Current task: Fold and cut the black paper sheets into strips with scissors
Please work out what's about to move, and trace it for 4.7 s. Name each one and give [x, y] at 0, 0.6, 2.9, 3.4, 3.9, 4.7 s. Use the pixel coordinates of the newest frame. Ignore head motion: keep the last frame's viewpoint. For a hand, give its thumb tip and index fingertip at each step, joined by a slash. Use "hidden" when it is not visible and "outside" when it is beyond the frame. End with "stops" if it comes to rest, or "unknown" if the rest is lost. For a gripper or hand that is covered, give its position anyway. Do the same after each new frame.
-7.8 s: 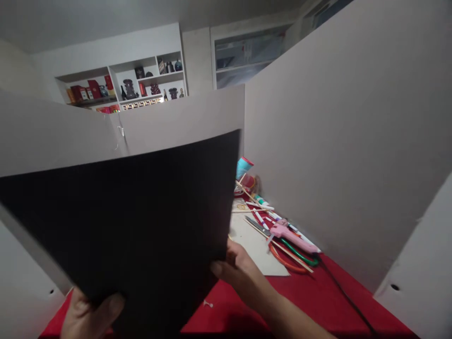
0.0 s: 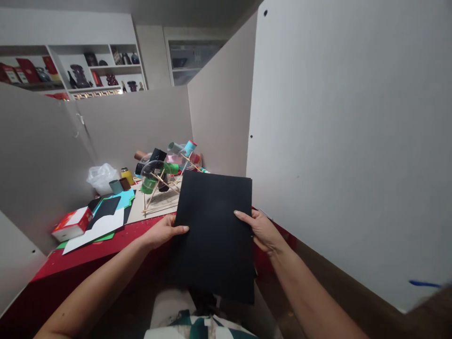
large black paper sheet: [214, 234] [209, 255] hidden hidden [204, 209] [180, 225]
right hand: [234, 212]/[232, 211] [224, 229]/[222, 228] unknown

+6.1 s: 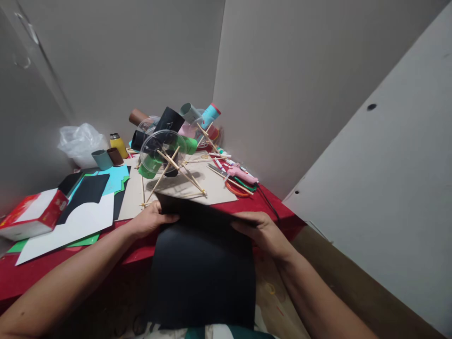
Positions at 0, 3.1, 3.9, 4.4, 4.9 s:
large black paper sheet: [205, 264] [227, 183] [233, 174] stops
left hand: [180, 219]/[183, 216] [145, 197]/[149, 196] [143, 195]/[143, 194] [140, 199]/[140, 198] [134, 201]/[134, 201]
right hand: [233, 225]/[226, 220] [207, 164]/[206, 161] [196, 183]/[197, 187] [199, 184]/[199, 189] [205, 186]/[207, 192]

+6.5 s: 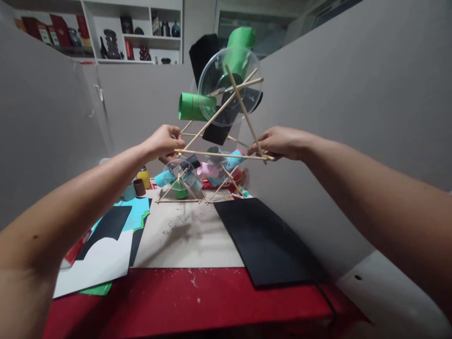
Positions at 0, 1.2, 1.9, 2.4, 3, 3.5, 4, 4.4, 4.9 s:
ferris wheel model with green and black cups: [225, 99] [216, 126] [214, 129] [211, 130] [208, 128] [208, 130] [206, 130] stops
left hand: [183, 147]/[181, 145] [193, 155]/[189, 152] [189, 156]/[188, 153] [189, 157]/[188, 154] [187, 155]/[187, 153] [185, 156]/[186, 154] [183, 156]/[185, 154] [186, 153]/[183, 152] [186, 153]/[183, 153]
right hand: [243, 150]/[252, 153] [231, 154]/[234, 158] [228, 154]/[231, 159] [228, 153]/[231, 157] [227, 147]/[230, 152] [226, 150]/[228, 154] [223, 149]/[224, 152] stops

